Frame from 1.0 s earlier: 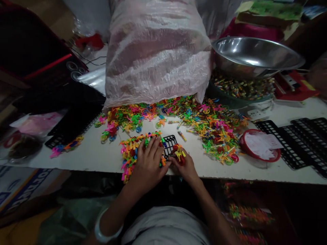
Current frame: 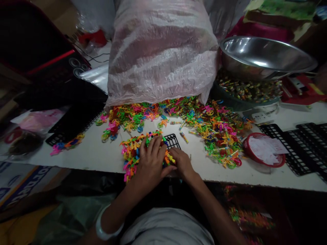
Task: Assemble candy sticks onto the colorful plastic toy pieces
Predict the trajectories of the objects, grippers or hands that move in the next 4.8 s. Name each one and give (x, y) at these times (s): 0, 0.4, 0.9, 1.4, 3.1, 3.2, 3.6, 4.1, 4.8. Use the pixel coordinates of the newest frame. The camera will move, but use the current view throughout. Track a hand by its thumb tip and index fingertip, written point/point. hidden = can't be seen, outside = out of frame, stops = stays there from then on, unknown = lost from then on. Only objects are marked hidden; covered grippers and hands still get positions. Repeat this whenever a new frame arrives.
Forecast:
yellow, purple and green plastic toy: hidden hidden hidden hidden (213, 128) (209, 132) (190, 148) (176, 158) (175, 160)
left hand: (173, 165)/(167, 148) (173, 159)/(166, 148) (171, 167)/(166, 153) (170, 165)/(166, 149) (171, 139)/(165, 131) (170, 141)/(165, 131) (170, 151)/(169, 136) (168, 150)/(169, 136) (167, 151)/(172, 141)
right hand: (163, 162)/(164, 157) (169, 156)/(165, 155) (221, 131)/(221, 130) (221, 128)/(223, 126) (212, 133)/(209, 133) unknown

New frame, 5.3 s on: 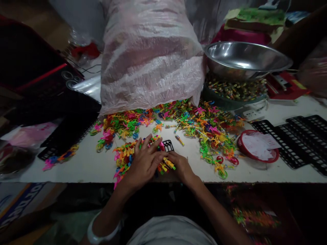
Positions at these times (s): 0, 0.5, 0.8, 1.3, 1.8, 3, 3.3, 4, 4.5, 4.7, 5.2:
green and blue plastic toy: hidden hidden hidden hidden hidden hidden hidden (189, 133) (177, 159) (174, 163) (168, 167)
left hand: (163, 156)/(168, 151) (168, 157)/(162, 149) (167, 158)/(163, 148) (167, 159)/(164, 146) (166, 158)/(164, 143) (168, 139)/(164, 137) (168, 140)/(166, 135) (170, 149)/(169, 138) (168, 151)/(169, 142) (169, 152)/(169, 142) (173, 154)/(168, 152)
right hand: (166, 165)/(162, 161) (163, 158)/(162, 158) (164, 161)/(162, 160) (196, 131)/(192, 127) (195, 132)/(194, 129) (183, 131)/(180, 129) (191, 121)/(189, 121) (181, 141)/(185, 138) (170, 162)/(170, 160) (170, 162)/(167, 162) (188, 153)/(185, 150)

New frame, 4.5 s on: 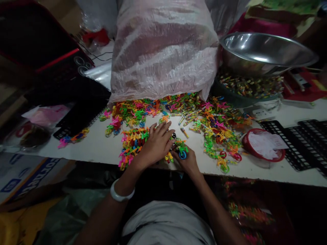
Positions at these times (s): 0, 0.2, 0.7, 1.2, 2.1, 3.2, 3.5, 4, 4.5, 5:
green and blue plastic toy: (181, 150) (177, 153) (173, 155) (172, 156) hidden hidden hidden hidden hidden hidden
yellow and red plastic toy: hidden hidden hidden hidden hidden (186, 135) (178, 131) (179, 134) hidden hidden
left hand: (174, 140)/(175, 133) (175, 141)/(175, 133) (178, 143)/(173, 141) (176, 144)/(176, 131) (174, 131)/(174, 123) (177, 131)/(179, 124) (173, 133)/(176, 126) (173, 131)/(173, 124) (177, 135)/(176, 129) (177, 133)/(174, 129)
right hand: (174, 151)/(174, 150) (174, 152)/(171, 151) (193, 145)/(189, 142) (211, 132)/(212, 132) (173, 135)/(173, 137) (178, 140)/(179, 139) (173, 134)/(174, 135) (173, 137)/(174, 135) (177, 137)/(174, 136) (195, 128)/(195, 127)

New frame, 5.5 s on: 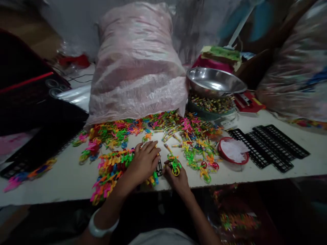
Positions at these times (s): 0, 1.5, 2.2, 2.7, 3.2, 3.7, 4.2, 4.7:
green and yellow plastic toy: (174, 165) (160, 176) hidden hidden hidden hidden hidden hidden
yellow, green and red plastic toy: hidden hidden (173, 151) (178, 148) (163, 149) hidden hidden hidden
pink and green plastic toy: hidden hidden hidden hidden hidden hidden (188, 138) (167, 168)
left hand: (159, 157)/(162, 152) (163, 170)/(157, 162) (159, 149)/(157, 141) (158, 150)/(159, 143) (157, 149)/(158, 141) (160, 150)/(161, 146) (160, 152)/(159, 143) (154, 161)/(159, 150)
right hand: (167, 167)/(166, 165) (162, 171)/(158, 169) (172, 155)/(174, 151) (171, 155)/(174, 146) (159, 153)/(159, 150) (165, 150)/(163, 147) (180, 145)/(181, 145) (161, 171)/(160, 168)

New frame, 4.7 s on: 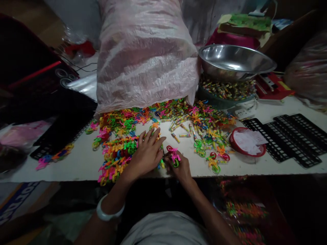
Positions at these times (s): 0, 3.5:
black plastic rack filled with colorful toys: (131, 157) (166, 146)
left hand: (160, 149)/(165, 138) (141, 138)/(137, 135)
right hand: (167, 158)/(166, 156) (270, 137)/(266, 140)

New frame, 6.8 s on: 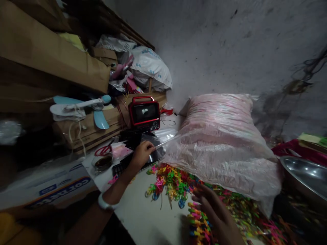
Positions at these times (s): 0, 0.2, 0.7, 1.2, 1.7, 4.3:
black plastic rack filled with colorful toys: (205, 221) (205, 221) (205, 221) (205, 221) (205, 221) outside
clear plastic bag: (166, 142) (165, 160) (178, 201) (190, 209) (201, 176) (210, 233)
left hand: (155, 148)/(154, 149) (149, 171)/(150, 173) (173, 203)/(176, 213) (193, 211)/(192, 213) (183, 177)/(183, 172) outside
right hand: (205, 204)/(201, 191) (169, 173)/(164, 174) (184, 200)/(195, 219) (201, 204)/(194, 182) (222, 182)/(215, 173) outside

